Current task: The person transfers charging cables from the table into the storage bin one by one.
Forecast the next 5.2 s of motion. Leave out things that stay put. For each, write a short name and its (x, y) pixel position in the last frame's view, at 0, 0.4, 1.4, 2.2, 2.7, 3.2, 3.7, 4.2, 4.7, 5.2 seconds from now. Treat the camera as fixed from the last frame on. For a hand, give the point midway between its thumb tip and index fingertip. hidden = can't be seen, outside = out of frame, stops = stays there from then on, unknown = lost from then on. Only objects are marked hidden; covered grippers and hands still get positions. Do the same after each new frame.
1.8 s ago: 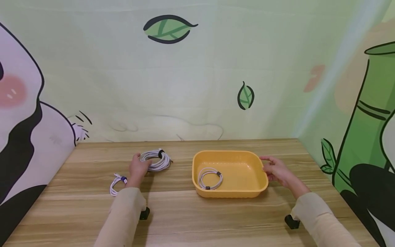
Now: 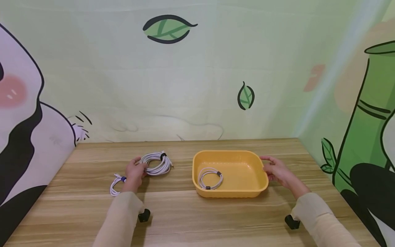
large coiled white cable with black strap: (156, 163) (156, 162) (162, 157) (167, 155) (172, 154) (177, 154) (182, 155) (189, 157) (196, 158) (204, 160)
left hand: (146, 159) (146, 157) (153, 151) (157, 149) (161, 148) (166, 147) (172, 147) (178, 149) (185, 149) (192, 151)

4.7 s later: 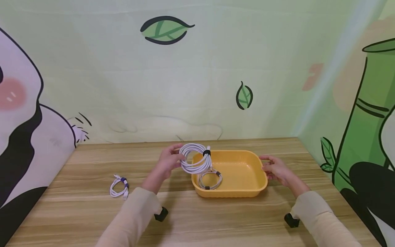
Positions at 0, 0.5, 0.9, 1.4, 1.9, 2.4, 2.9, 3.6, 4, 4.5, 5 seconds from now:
large coiled white cable with black strap: (195, 158) (203, 161) (208, 162) (214, 165) (221, 167) (225, 170) (229, 173) (232, 175) stops
left hand: (184, 149) (191, 151) (196, 152) (201, 153) (207, 155) (212, 158) (216, 161) (219, 163) (220, 165) stops

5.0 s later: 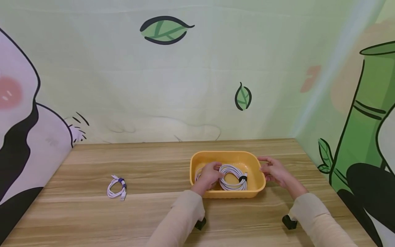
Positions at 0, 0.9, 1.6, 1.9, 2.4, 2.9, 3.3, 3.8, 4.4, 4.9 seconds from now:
left hand: (220, 166) (218, 165) (214, 162) (212, 159) (208, 157) (202, 157) (197, 157) (190, 157) (184, 159) (176, 159)

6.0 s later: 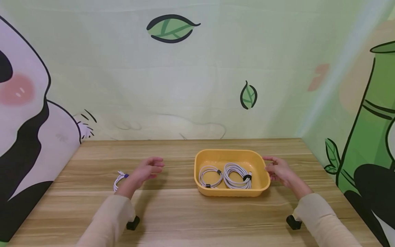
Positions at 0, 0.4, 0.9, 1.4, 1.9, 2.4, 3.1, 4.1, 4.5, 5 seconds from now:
left hand: (163, 160) (157, 162) (149, 162) (140, 164) (133, 166) (126, 169) (122, 174) stops

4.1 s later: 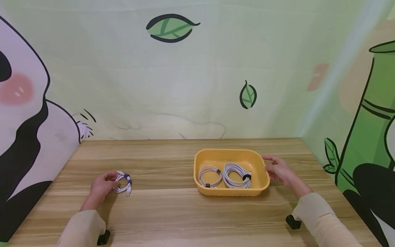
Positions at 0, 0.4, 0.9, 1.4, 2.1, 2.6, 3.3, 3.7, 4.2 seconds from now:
small coiled white cable with blue strap: (122, 183) (123, 183) (123, 185) (123, 186) (123, 186) (122, 185) (124, 181) (129, 176) (134, 174)
left hand: (122, 175) (122, 175) (123, 176) (123, 174) (122, 179) (121, 178) (123, 176) (128, 171) (132, 168)

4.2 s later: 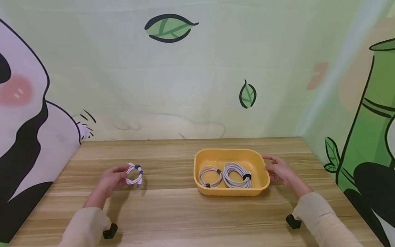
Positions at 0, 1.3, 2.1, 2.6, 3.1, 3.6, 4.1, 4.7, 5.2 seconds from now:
small coiled white cable with blue strap: (134, 174) (147, 169) (160, 169) (170, 168) (178, 166) (184, 165) (192, 163) (201, 163) (207, 162)
left hand: (133, 168) (145, 162) (158, 161) (166, 161) (173, 159) (180, 158) (186, 156) (194, 156) (200, 156)

